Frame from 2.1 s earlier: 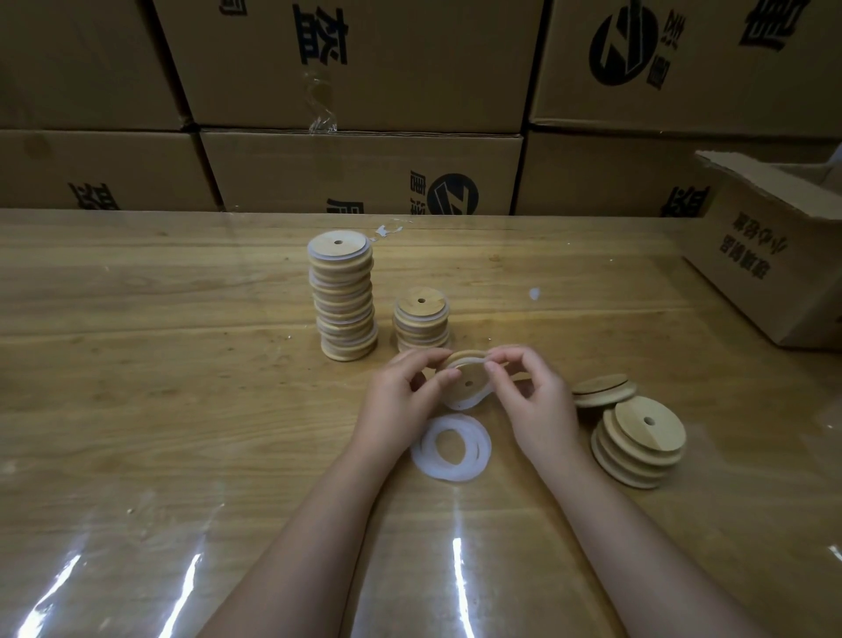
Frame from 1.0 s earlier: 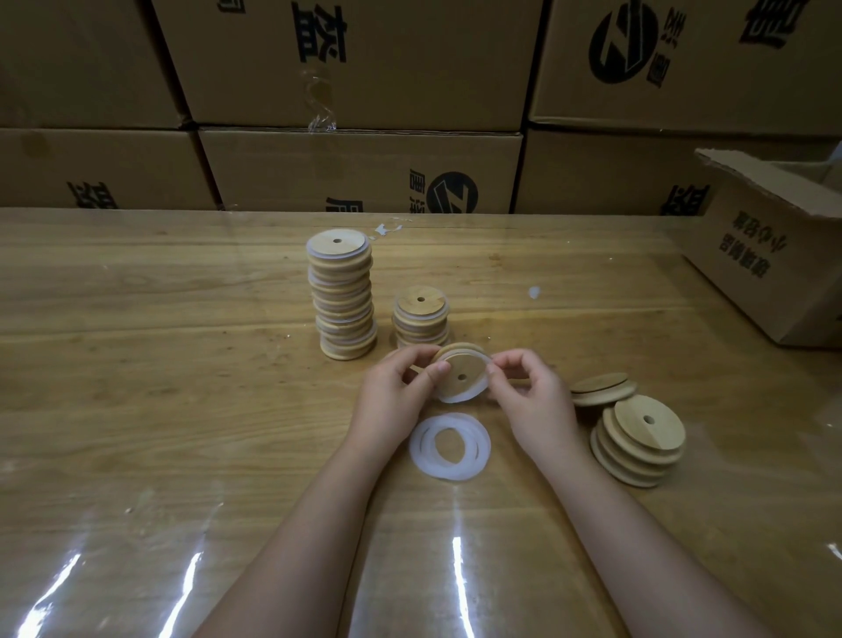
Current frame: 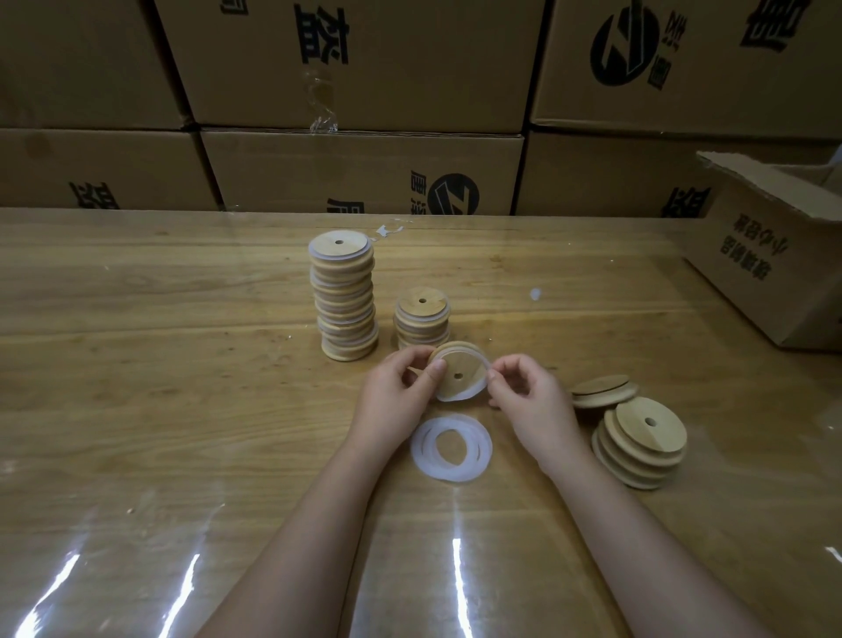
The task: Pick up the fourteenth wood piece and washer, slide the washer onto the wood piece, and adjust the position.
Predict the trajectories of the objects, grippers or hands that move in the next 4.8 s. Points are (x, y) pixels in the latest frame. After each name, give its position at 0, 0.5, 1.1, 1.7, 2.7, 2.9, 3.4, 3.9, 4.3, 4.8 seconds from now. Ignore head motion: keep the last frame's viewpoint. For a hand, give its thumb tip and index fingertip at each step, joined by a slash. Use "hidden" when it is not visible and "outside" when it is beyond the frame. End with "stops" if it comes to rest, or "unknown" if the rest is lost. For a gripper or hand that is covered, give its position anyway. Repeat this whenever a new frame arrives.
left hand: (441, 362)/(441, 353) (450, 367)/(448, 348) (448, 366)/(445, 346) (442, 362)/(442, 342) (437, 360)/(443, 348) (440, 360)/(443, 345) (455, 379)/(450, 363) stops

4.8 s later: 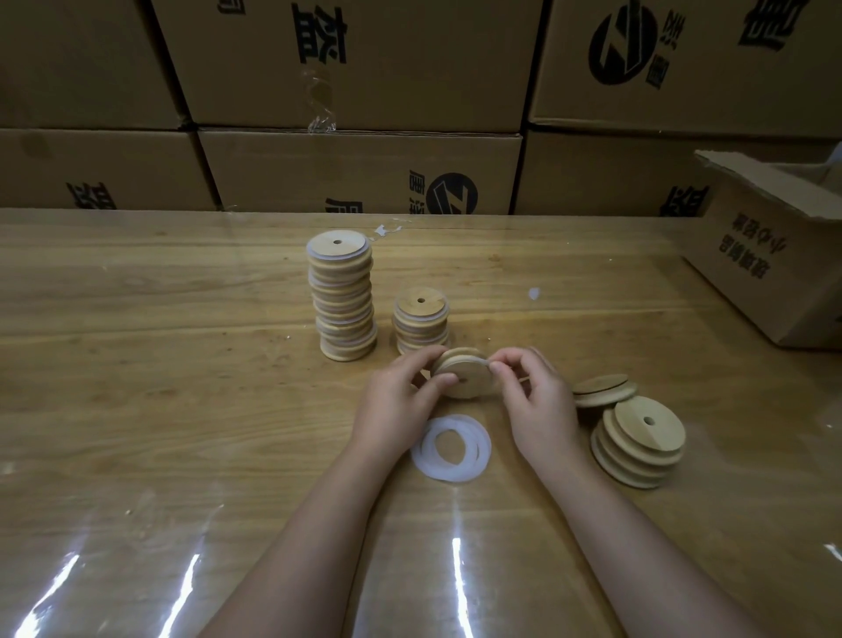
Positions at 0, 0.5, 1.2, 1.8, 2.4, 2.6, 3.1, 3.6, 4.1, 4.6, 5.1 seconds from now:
round wooden lid with center hole: (463, 374) (465, 374) (462, 370) (462, 369) (460, 368) (462, 368) (452, 354) (456, 350) (443, 331) (407, 308) (413, 306)
translucent white ring washer: (464, 376) (466, 377) (462, 374) (462, 372) (460, 372) (462, 372) (452, 356) (456, 351) (443, 333) (407, 310) (413, 307)
left hand: (453, 375)/(448, 349) (453, 375)/(450, 351) (449, 373)/(444, 342) (451, 371)/(447, 343) (448, 367)/(433, 358) (452, 377)/(444, 364) (431, 353)/(425, 329) (432, 357)/(432, 327) (435, 352)/(421, 320) (413, 345)/(380, 311) (418, 348)/(387, 313)
right hand: (495, 364)/(486, 364) (499, 364)/(490, 363) (492, 372)/(492, 362) (492, 368)/(495, 361) (488, 377)/(492, 368) (489, 377)/(494, 367) (477, 367)/(476, 340) (482, 365)/(481, 339) (473, 376)/(473, 325) (472, 379)/(471, 334) (471, 378)/(471, 338)

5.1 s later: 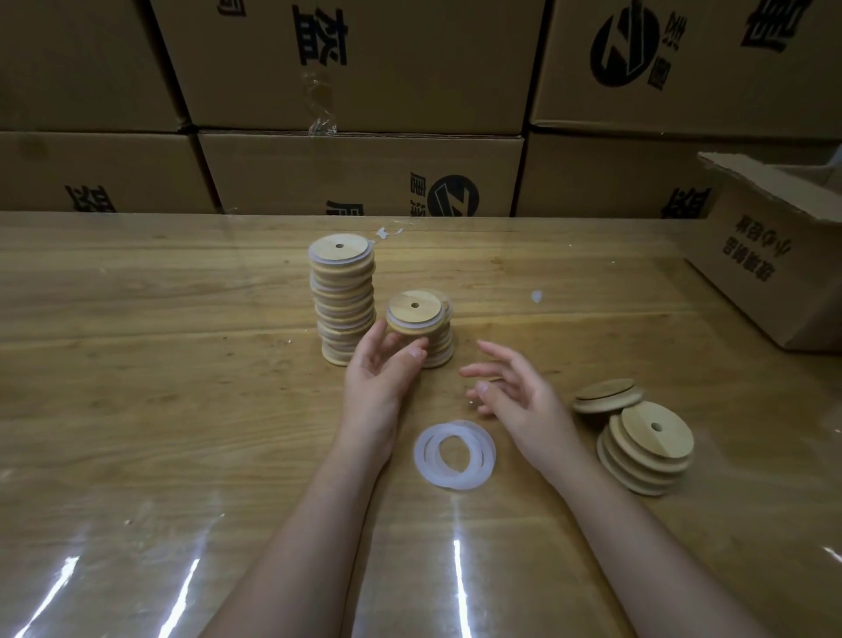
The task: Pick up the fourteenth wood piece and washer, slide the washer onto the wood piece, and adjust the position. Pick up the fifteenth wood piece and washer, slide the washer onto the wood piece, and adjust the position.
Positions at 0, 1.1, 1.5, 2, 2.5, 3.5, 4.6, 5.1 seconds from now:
round wooden lid with center hole: (608, 396) (608, 396) (560, 391) (499, 384) (437, 377) (451, 360) (474, 376) (474, 379)
translucent white ring washer: (455, 453) (455, 453) (455, 453) (455, 453) (455, 453) (462, 404) (476, 385) (474, 385)
left hand: (421, 353)/(390, 317) (428, 358)/(413, 315) (428, 359)/(434, 342) (442, 362)/(453, 361) (427, 352)/(442, 342) (449, 369)/(449, 341) (460, 371)/(458, 371) (451, 367)/(457, 366)
right hand: (475, 384)/(475, 343) (479, 380)/(473, 356) (551, 393)/(547, 366) (552, 392)/(537, 379) (444, 410)/(433, 391) (479, 383)/(477, 369) (496, 370)/(498, 369) (496, 368)/(497, 372)

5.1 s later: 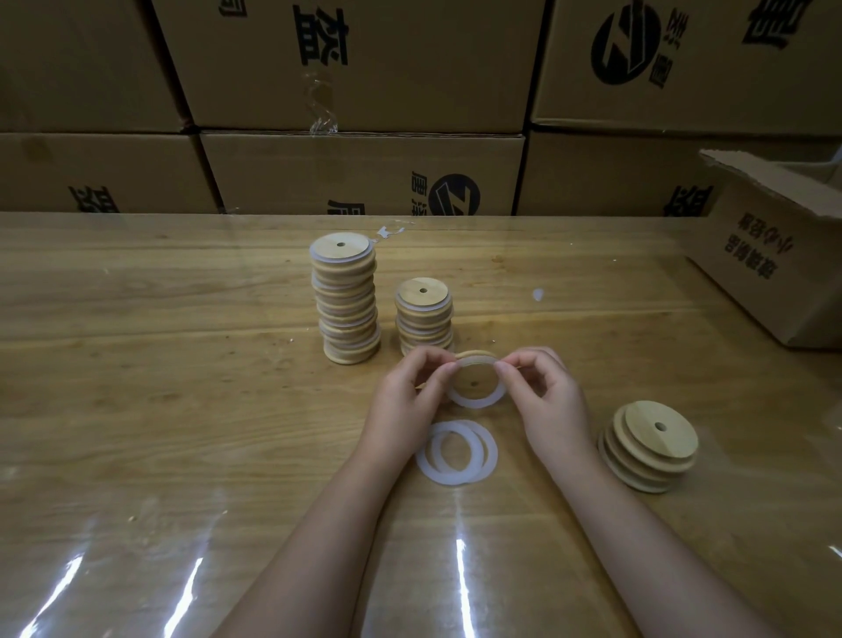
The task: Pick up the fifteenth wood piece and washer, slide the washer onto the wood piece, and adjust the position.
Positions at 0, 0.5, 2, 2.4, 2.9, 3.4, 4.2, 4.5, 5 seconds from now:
round wooden lid with center hole: (475, 376) (475, 377) (467, 373) (467, 372) (460, 379) (452, 374) (467, 378) stops
translucent white ring washer: (475, 383) (475, 381) (467, 378) (468, 376) (461, 383) (456, 379) (466, 384) stops
left hand: (453, 365)/(458, 364) (452, 365)/(459, 364) (438, 360)/(445, 365) (438, 360)/(444, 366) (459, 369)/(456, 353) (448, 361)/(450, 345) (458, 368)/(458, 350) stops
right hand: (497, 365)/(498, 370) (499, 365)/(499, 370) (495, 367)/(495, 369) (494, 371)/(492, 369) (485, 376)/(485, 373) (481, 382)/(481, 384) (490, 375)/(491, 370) (496, 369)/(496, 366) (493, 372)/(491, 374)

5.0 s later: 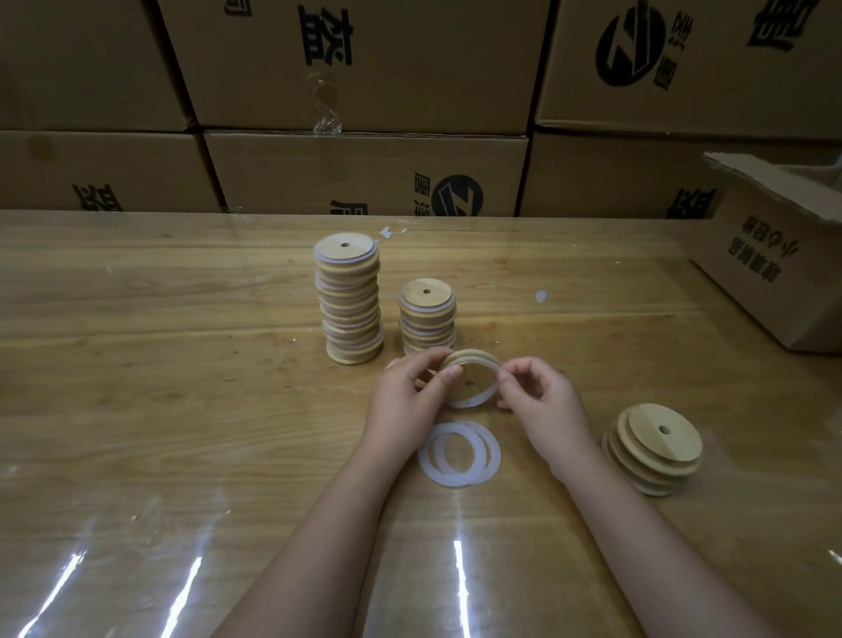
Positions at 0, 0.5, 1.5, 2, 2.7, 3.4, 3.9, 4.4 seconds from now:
left hand: (456, 367)/(462, 354) (462, 366)/(461, 348) (452, 361)/(456, 347) (466, 373)/(466, 349) (466, 379)/(468, 352) (458, 373)/(461, 356) (453, 368)/(456, 343) (454, 369)/(448, 337)

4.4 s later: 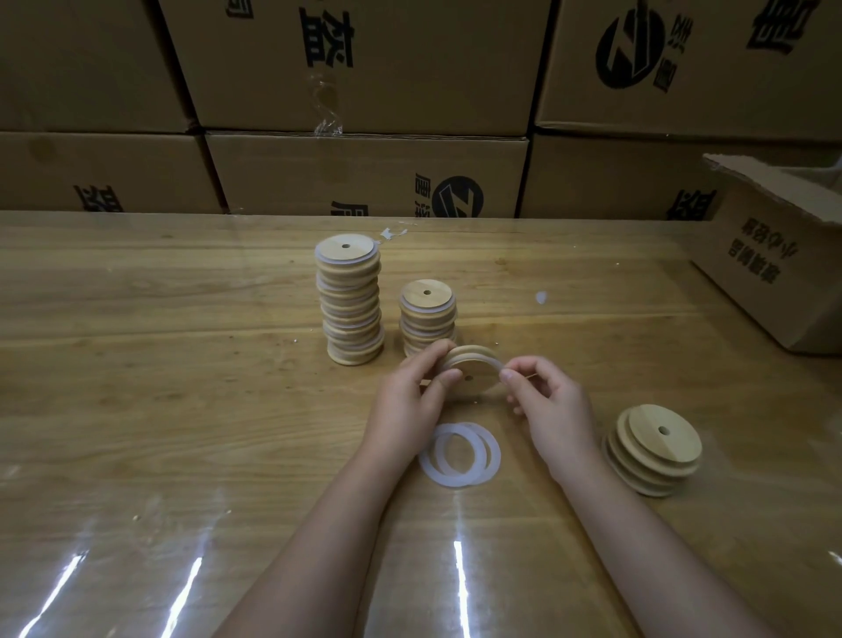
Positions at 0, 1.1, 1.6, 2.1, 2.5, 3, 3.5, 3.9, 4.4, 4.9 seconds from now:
round wooden lid with center hole: (470, 371) (477, 371) (462, 365) (465, 371) (468, 376) (473, 381) (464, 375) (471, 391) (458, 365) (451, 339)
translucent white ring washer: (471, 376) (477, 374) (464, 369) (466, 375) (470, 376) (474, 378) (464, 377) (471, 389) (459, 367) (451, 341)
left hand: (454, 370)/(448, 337) (461, 376)/(461, 347) (456, 368)/(446, 359) (462, 382)/(469, 355) (470, 377)/(463, 369) (468, 373)/(468, 372) (444, 359)/(451, 343) (466, 378)/(468, 356) (439, 352)/(437, 348) (438, 349)/(424, 327)
right hand: (503, 371)/(499, 373) (501, 371)/(499, 373) (487, 377)/(490, 367) (487, 376)/(491, 363) (486, 378)/(486, 374) (490, 375)/(486, 376) (490, 381)/(490, 377) (498, 371)/(494, 376) (483, 382)/(488, 369) (492, 372)/(494, 337)

